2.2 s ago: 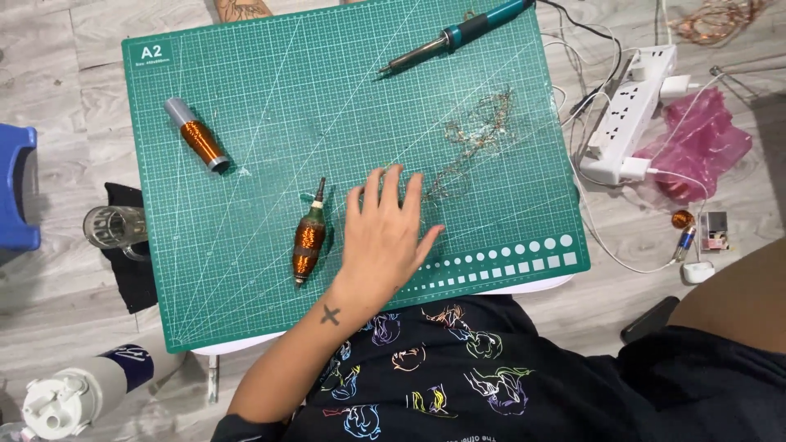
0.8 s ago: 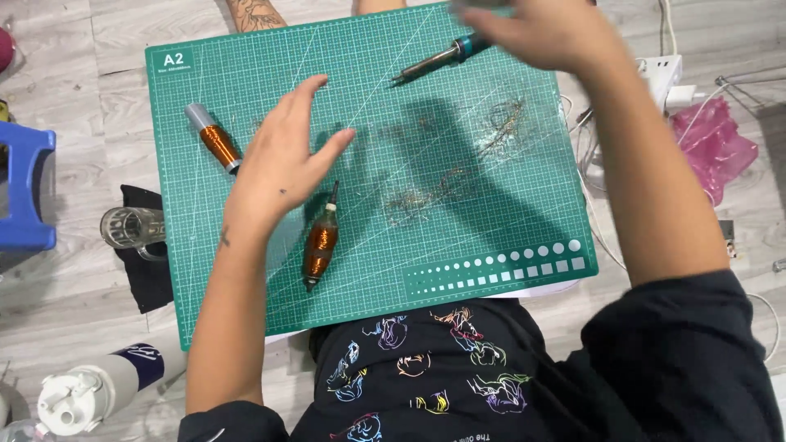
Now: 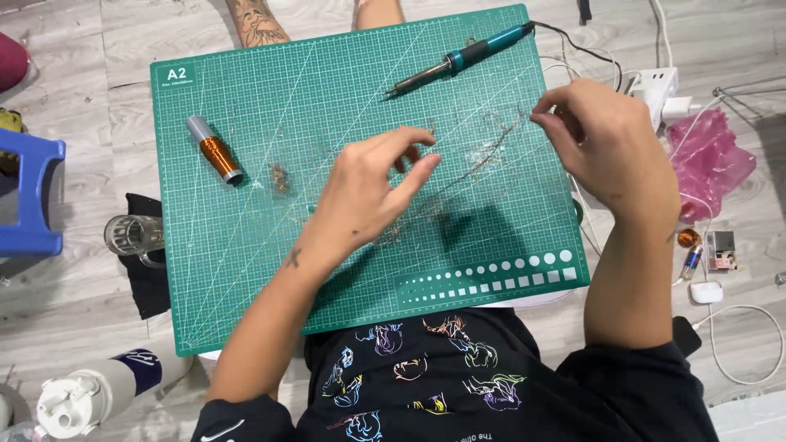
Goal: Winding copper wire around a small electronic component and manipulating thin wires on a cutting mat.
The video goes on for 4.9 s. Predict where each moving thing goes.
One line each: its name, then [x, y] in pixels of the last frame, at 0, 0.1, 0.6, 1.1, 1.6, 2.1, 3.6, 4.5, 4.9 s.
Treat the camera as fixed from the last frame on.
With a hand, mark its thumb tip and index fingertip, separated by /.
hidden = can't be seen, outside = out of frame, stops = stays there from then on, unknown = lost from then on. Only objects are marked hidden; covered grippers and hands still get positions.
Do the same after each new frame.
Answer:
large tangle of thin copper wire: [473, 169] [480, 168] [487, 163] [484, 165] [479, 168] [466, 163] [461, 172] [454, 179] [456, 184]
left hand: [433, 158]/[432, 138] [455, 161]/[451, 132] [483, 181]/[488, 149] [478, 188]/[480, 172] [476, 193]/[477, 172] [466, 182]/[467, 161] [454, 179]/[459, 158] [460, 184]/[461, 160] [456, 195]/[467, 170]
right hand: [536, 119]/[542, 114] [535, 124]/[538, 120] [514, 140]/[520, 138] [521, 161]/[523, 162] [506, 164]/[505, 172] [506, 169]/[510, 166] [488, 154]/[487, 169] [482, 159]/[461, 168] [458, 185]/[478, 141]

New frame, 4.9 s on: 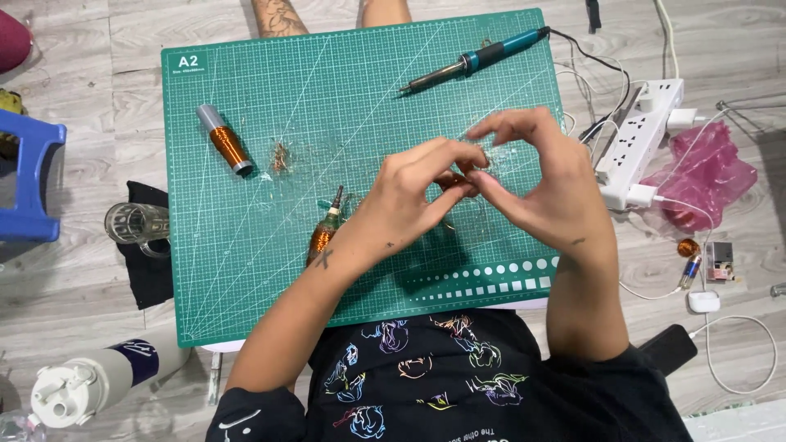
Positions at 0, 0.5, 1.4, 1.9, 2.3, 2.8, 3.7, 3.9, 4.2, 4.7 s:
green bottle-shaped tool wound with copper wire: [323, 236] [323, 236] [323, 236] [315, 238] [323, 241] [319, 240] [290, 274] [284, 275] [285, 272] [286, 269]
large tangle of thin copper wire: [473, 178] [476, 174] [450, 205] [447, 208] [449, 206] [451, 203] stops
left hand: [470, 190]/[483, 164] [476, 188]/[484, 159] [475, 238]/[494, 213] [339, 249]/[335, 220] [334, 241]/[319, 216] [333, 241]/[307, 219] [313, 276]/[304, 256] [307, 280]/[298, 257] [298, 272]/[306, 256] [298, 265]/[313, 252]
right hand: [472, 180]/[497, 136] [497, 175]/[484, 149] [517, 208]/[526, 190] [530, 199]/[538, 189] [537, 196]/[543, 185] [548, 191]/[547, 179] [323, 267]/[284, 231] [313, 269]/[287, 217] [322, 248]/[304, 215] [329, 226]/[334, 229]

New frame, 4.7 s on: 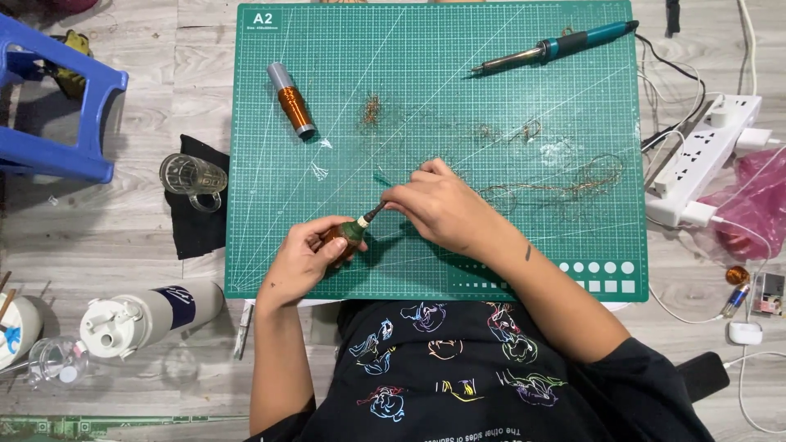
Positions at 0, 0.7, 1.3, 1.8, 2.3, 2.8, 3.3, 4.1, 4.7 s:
green bottle-shaped tool wound with copper wire: [343, 239] [314, 233] [283, 204] [321, 199] [311, 188] [299, 181] [291, 182] [287, 192] [287, 192]
left hand: [348, 238]/[362, 228] [303, 218]/[338, 205] [269, 199]/[304, 179] [337, 207]/[327, 185] [326, 192]/[304, 169] [312, 187]/[290, 166] [303, 191]/[282, 163] [297, 192]/[262, 149] [542, 206]/[547, 165]
right hand: [387, 203]/[390, 206] [399, 206]/[374, 198] [402, 222]/[372, 213] [390, 229]/[374, 224] [387, 222]/[359, 212] [388, 221]/[358, 209] [418, 267]/[400, 249] [617, 222]/[619, 201] [604, 217]/[602, 213]

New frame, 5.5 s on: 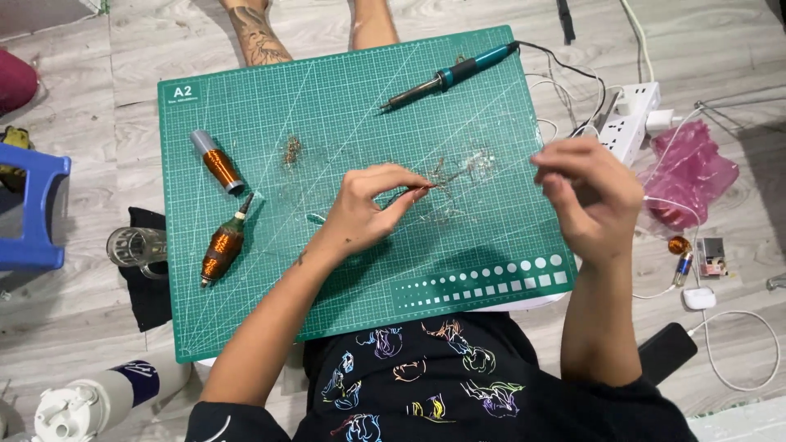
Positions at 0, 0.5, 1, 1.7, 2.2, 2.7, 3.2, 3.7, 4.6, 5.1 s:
large tangle of thin copper wire: [436, 184] [397, 161] [377, 156] [369, 155] [375, 157] [389, 157] [398, 157] [389, 151] [390, 149] [390, 144]
left hand: [418, 191]/[430, 185] [387, 185]/[391, 172] [374, 182]/[376, 167] [369, 176]/[369, 160] [376, 180]/[372, 163] [385, 183]/[380, 170] [385, 180]/[382, 166] [381, 171]/[378, 157] stops
right hand: [541, 172]/[530, 158] [461, 111]/[446, 81] [441, 135]/[434, 119] [423, 150]/[419, 146] [427, 143]/[421, 142] [442, 138]/[435, 137] [450, 140]/[443, 139] [443, 185]/[422, 159] [415, 171]/[434, 167] [432, 141]/[435, 141]

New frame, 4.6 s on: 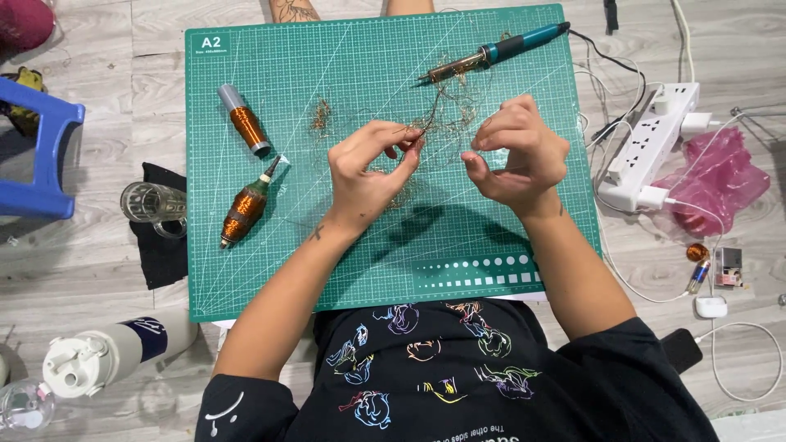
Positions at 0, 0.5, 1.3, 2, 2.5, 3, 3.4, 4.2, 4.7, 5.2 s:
left hand: [418, 142]/[420, 131] [418, 141]/[419, 130] [399, 128]/[400, 89] [436, 110]/[424, 103] [440, 122]/[438, 122] [444, 127]/[444, 129] [435, 125]/[435, 126] [419, 114]/[416, 108] [428, 116]/[426, 116] [428, 121]/[427, 123]
right hand: [462, 148]/[481, 145] [485, 116]/[486, 117] [487, 119]/[487, 123] [488, 118]/[489, 123] [473, 120]/[475, 124] [466, 119]/[465, 120] [463, 124]/[469, 123] [465, 121]/[474, 127] [461, 113]/[467, 126] [459, 113]/[464, 118]

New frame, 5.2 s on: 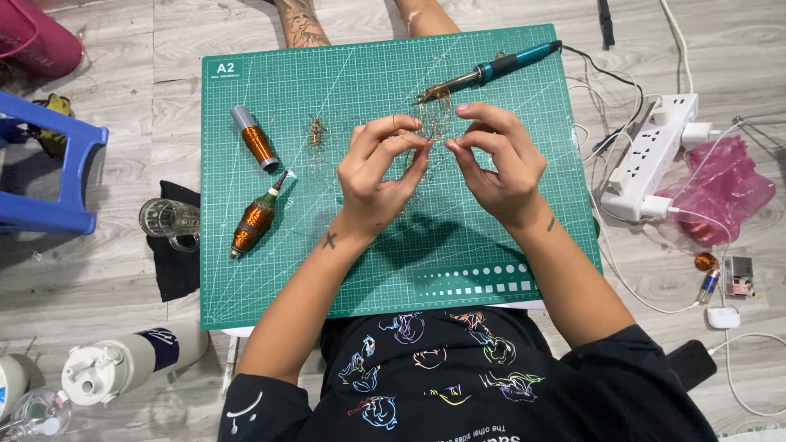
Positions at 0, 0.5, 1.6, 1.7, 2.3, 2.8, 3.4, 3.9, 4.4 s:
large tangle of thin copper wire: [431, 142] [427, 151] [421, 167] stops
left hand: [427, 140]/[425, 141] [420, 140]/[418, 131] [407, 130]/[414, 127] [408, 129]/[415, 128] [413, 134]/[417, 128] [413, 135]/[415, 117] [418, 137]/[417, 121] [421, 137]/[422, 116] [415, 137]/[426, 115]
right hand: [453, 131]/[459, 136] [446, 133]/[453, 141] [435, 142]/[439, 148] [434, 145]/[439, 151] [440, 141]/[446, 147] stops

